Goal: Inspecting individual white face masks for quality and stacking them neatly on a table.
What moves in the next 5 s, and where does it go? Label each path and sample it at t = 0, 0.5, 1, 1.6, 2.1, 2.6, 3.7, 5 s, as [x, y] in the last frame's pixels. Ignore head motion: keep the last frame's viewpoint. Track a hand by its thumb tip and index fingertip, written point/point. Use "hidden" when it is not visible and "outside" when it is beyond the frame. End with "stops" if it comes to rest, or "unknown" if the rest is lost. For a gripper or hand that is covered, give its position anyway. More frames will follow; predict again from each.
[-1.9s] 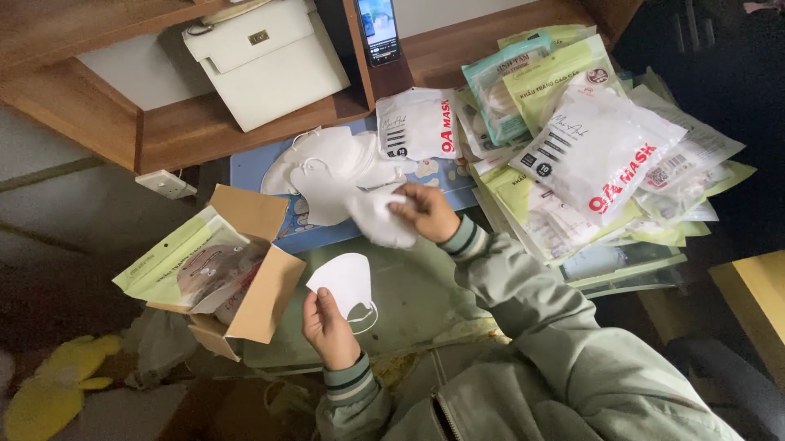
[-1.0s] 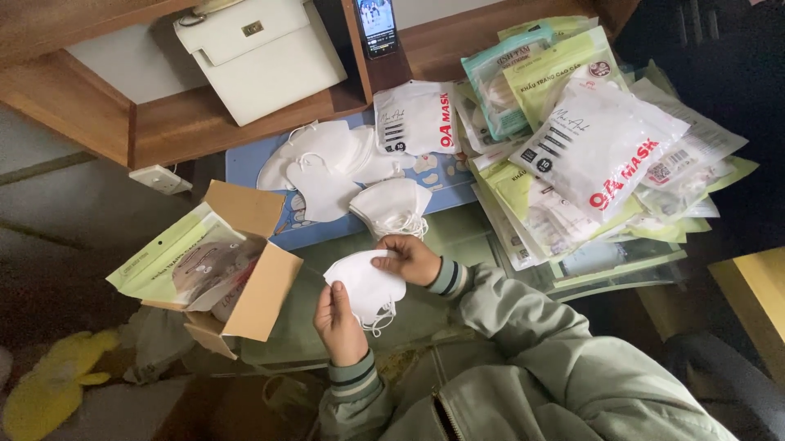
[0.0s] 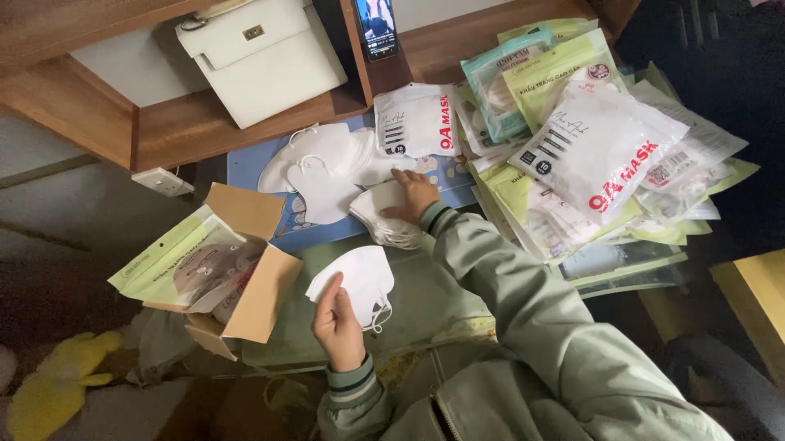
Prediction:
white face mask: [381, 208] [381, 208] [379, 208] [365, 269] hidden hidden hidden hidden
right hand: [381, 212]/[392, 169] [382, 215]/[390, 177] [383, 213]/[391, 175] [376, 244]/[377, 238] [388, 199]/[392, 172] [390, 188]/[390, 178] [385, 203]/[390, 180] [397, 201]/[397, 196]

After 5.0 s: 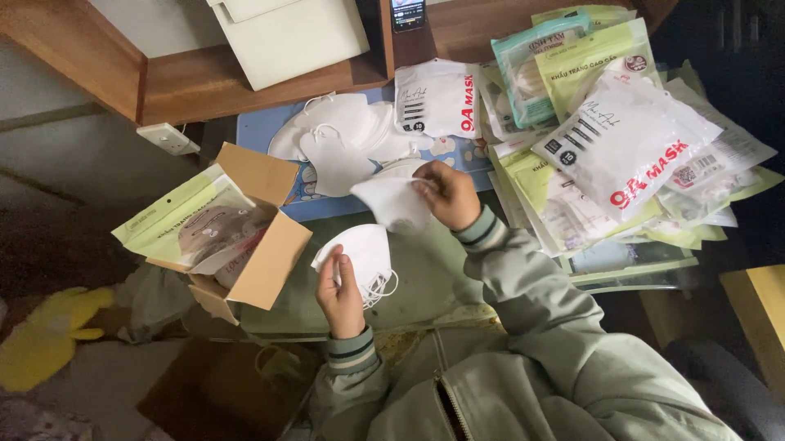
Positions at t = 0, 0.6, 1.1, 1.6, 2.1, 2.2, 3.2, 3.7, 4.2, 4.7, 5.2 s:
white face mask: hidden [397, 186] [397, 186] [398, 187] [381, 253] [375, 259] hidden hidden hidden hidden hidden
white face mask: hidden hidden hidden hidden [402, 185] [402, 185] [402, 185] [394, 212] hidden hidden hidden
left hand: [343, 256]/[339, 245] [344, 257]/[350, 256] [344, 259]/[344, 255] [339, 256]/[341, 250] [343, 257]/[350, 254] [344, 257]/[348, 251] [341, 259]/[342, 252] [336, 262]/[337, 257] [346, 258]/[345, 255] [345, 255]/[338, 249] [349, 263]/[350, 248]
right hand: [414, 183]/[415, 178] [405, 189]/[408, 180] [409, 196]/[417, 158] [415, 174]/[419, 166] [391, 227]/[396, 219] [387, 233]/[391, 225] [399, 198]/[403, 160] [404, 194]/[406, 188] [387, 218]/[386, 210] [401, 195]/[409, 158] [412, 174]/[412, 163]

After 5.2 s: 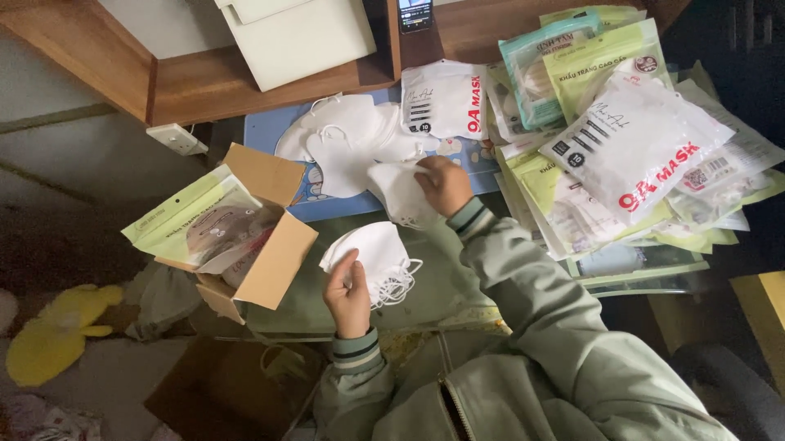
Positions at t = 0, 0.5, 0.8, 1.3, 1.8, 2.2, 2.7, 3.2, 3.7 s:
white face mask: [400, 189] [380, 262] hidden hidden hidden hidden hidden hidden hidden
white face mask: hidden [402, 187] [402, 187] [402, 187] [397, 201] [375, 257] hidden hidden hidden
white face mask: hidden hidden hidden hidden hidden [404, 187] [404, 187] [400, 183] [381, 253]
left hand: [355, 263]/[356, 249] [358, 262]/[361, 262] [348, 266]/[351, 269] [347, 261]/[346, 256] [345, 258]/[341, 252] [352, 263]/[352, 261] [350, 261]/[351, 260] [349, 260]/[349, 259] [360, 260]/[362, 261]
right hand: [418, 175]/[418, 164] [384, 240]/[382, 231] [417, 185]/[419, 167] [408, 193]/[417, 153] [407, 188]/[414, 183] [385, 229]/[388, 222] [410, 193]/[420, 155] [419, 176]/[420, 164] [390, 242]/[393, 222]

